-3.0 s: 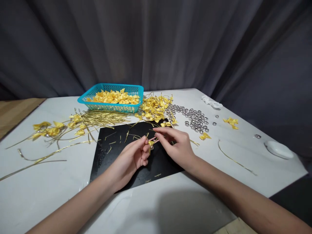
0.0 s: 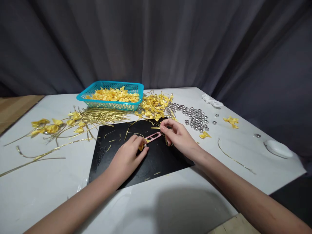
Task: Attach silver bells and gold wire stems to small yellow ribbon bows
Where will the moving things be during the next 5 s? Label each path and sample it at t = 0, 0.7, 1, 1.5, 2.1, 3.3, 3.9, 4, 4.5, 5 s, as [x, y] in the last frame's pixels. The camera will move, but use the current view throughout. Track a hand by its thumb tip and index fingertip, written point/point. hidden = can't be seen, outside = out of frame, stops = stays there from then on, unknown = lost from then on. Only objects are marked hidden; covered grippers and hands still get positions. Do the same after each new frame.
yellow ribbon bow with silver bell and gold wire: [143, 146] [151, 139] [158, 146] [149, 143] [150, 146] [151, 145] [151, 147] [151, 148] [151, 148] [152, 150]
left hand: [149, 148]/[150, 148] [150, 142]/[150, 141] [163, 149]/[163, 149] [150, 142]/[146, 143] [152, 145]/[152, 145] [151, 143]/[151, 144] [155, 149]/[152, 147] [154, 149]/[150, 149] stops
right hand: [159, 126]/[161, 128] [161, 131]/[161, 133] [162, 134]/[160, 134] [164, 146]/[168, 151] [153, 142]/[153, 145] [151, 143]/[153, 146] [153, 144]/[155, 147] [154, 146]/[154, 148] [153, 147]/[154, 149] [153, 149]/[155, 150]

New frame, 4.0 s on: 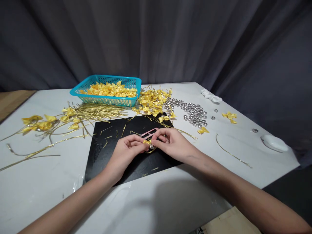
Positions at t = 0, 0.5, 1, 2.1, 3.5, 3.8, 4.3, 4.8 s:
yellow ribbon bow with silver bell and gold wire: [149, 144] [148, 144] [149, 146] [151, 149] [145, 135] [145, 138] stops
left hand: [151, 145]/[147, 144] [152, 145]/[146, 146] [153, 145]/[146, 147] [154, 148]/[152, 154] [142, 136]/[143, 140] [143, 139]/[144, 143] [142, 137]/[142, 143] [143, 138]/[140, 144]
right hand: [152, 142]/[152, 144] [151, 143]/[152, 145] [151, 144]/[152, 146] [150, 147]/[151, 148] [146, 139]/[148, 143] [149, 140]/[151, 144] stops

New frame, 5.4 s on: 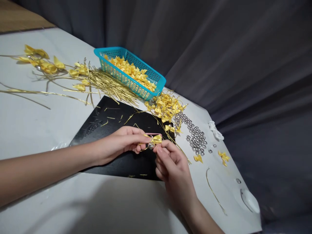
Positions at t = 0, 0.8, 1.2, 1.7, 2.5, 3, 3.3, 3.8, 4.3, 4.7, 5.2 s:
left hand: [153, 139]/[148, 146] [153, 142]/[149, 148] [153, 142]/[148, 148] [154, 142]/[147, 149] [153, 141]/[144, 147] [152, 142]/[145, 147] [153, 142]/[144, 147] [152, 143]/[144, 148] [153, 148]/[144, 152] [151, 146]/[140, 151] [152, 144]/[144, 149]
right hand: [157, 145]/[158, 152] [159, 149]/[154, 157] [159, 149]/[155, 157] [159, 149]/[154, 156] [157, 149]/[152, 154] [157, 151]/[150, 147] [158, 151]/[150, 146] [158, 152]/[149, 144] [161, 155]/[151, 149] [160, 151]/[155, 146] [159, 152]/[153, 149]

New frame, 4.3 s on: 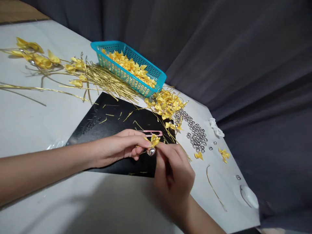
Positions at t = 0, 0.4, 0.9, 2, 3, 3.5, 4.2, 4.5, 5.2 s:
yellow ribbon bow with silver bell and gold wire: [153, 143] [153, 142] [153, 141] [154, 135] [155, 142] stops
left hand: [153, 146]/[144, 149] [151, 144]/[140, 148] [152, 141]/[143, 147] [153, 134]/[146, 142] [153, 144]/[145, 151] [152, 144]/[145, 151] [152, 144]/[140, 151] stops
right hand: [161, 152]/[151, 147] [161, 149]/[155, 143] [160, 149]/[153, 147] [177, 143]/[173, 142] [163, 156]/[158, 156] [163, 155]/[158, 158] [160, 156]/[156, 155] stops

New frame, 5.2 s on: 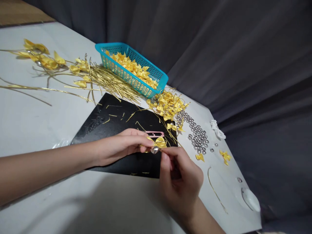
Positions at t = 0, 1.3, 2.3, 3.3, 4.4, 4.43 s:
left hand: [157, 144]/[143, 151] [154, 152]/[151, 158] [154, 140]/[141, 148] [156, 144]/[140, 152] [156, 150]/[145, 155] [156, 150]/[146, 154]
right hand: [165, 157]/[159, 157] [163, 162]/[159, 154] [156, 146]/[151, 143] [163, 150]/[157, 148] [169, 159]/[163, 157] [169, 160]/[163, 157]

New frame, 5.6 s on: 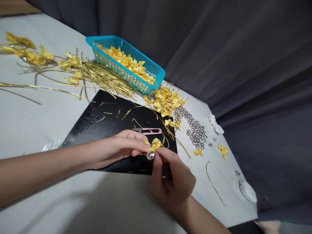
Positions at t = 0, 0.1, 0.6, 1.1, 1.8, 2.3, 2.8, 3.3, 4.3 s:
yellow ribbon bow with silver bell and gold wire: [153, 148] [153, 148] [150, 139] [149, 137] [149, 138] [147, 142] [147, 144] [148, 144] [152, 131]
left hand: [154, 149]/[139, 154] [153, 148]/[138, 154] [151, 138]/[141, 144] [149, 136]/[141, 143] [149, 139]/[141, 144] [149, 142]/[141, 147] [149, 144]/[141, 149] [149, 144]/[140, 149] [149, 131]/[150, 135]
right hand: [159, 156]/[153, 151] [159, 156]/[152, 150] [150, 140]/[149, 142] [150, 141]/[149, 142] [151, 140]/[153, 135] [153, 141]/[150, 143] [155, 141]/[151, 146] [180, 138]/[176, 140] [158, 142]/[155, 137]

